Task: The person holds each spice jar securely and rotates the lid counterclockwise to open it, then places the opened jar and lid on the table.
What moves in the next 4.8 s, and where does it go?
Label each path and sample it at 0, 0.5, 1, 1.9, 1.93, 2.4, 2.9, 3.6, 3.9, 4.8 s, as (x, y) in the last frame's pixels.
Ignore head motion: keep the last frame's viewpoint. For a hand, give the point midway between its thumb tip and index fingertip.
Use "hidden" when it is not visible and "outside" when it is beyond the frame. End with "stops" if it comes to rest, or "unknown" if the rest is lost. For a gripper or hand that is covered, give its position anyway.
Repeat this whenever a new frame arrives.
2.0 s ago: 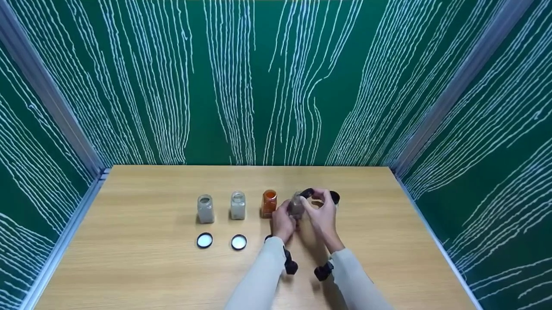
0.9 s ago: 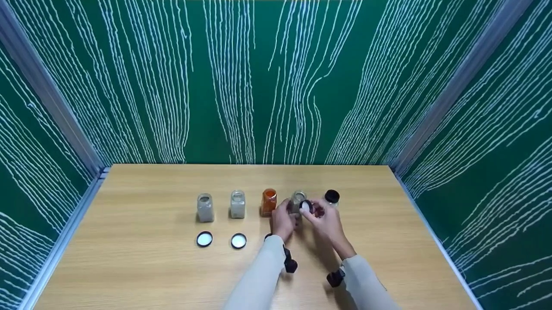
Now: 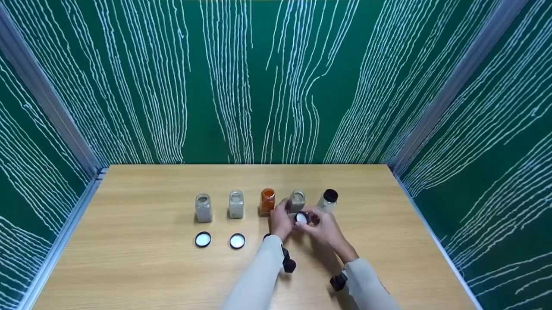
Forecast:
black jar lid with white liner: (301, 219) (300, 225) (300, 232) (298, 239) stops
right hand: (309, 216) (308, 223) (308, 229) (305, 236) (305, 237) (304, 236) (304, 236) (305, 235) (305, 235) (314, 225)

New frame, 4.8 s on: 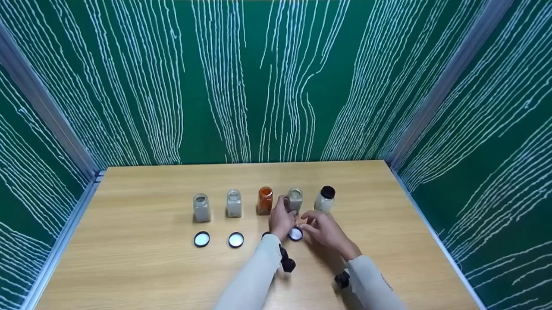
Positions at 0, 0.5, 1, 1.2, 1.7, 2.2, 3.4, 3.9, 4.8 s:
left hand: (303, 202) (302, 201) (303, 202) (303, 203) (303, 203) (306, 208) (330, 210) (332, 208) (333, 203)
right hand: (312, 221) (317, 216) (320, 215) (320, 215) (321, 214) (325, 214) (335, 211) (340, 209) (345, 203)

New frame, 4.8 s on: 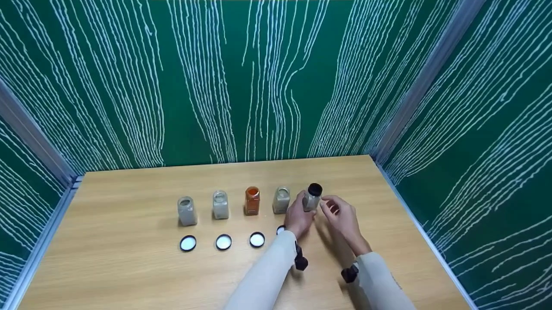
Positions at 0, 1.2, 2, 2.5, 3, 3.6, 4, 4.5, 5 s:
right hand: (333, 200) (328, 189) stops

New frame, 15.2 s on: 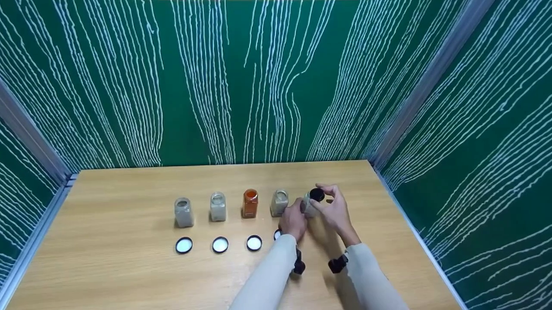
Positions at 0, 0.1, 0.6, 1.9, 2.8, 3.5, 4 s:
black jar lid with white liner: (317, 195) (317, 195) (320, 196) (324, 206) (322, 218) (319, 226) hidden
right hand: (327, 193) (327, 193) (330, 194) (334, 204) (331, 215) (327, 223) unknown

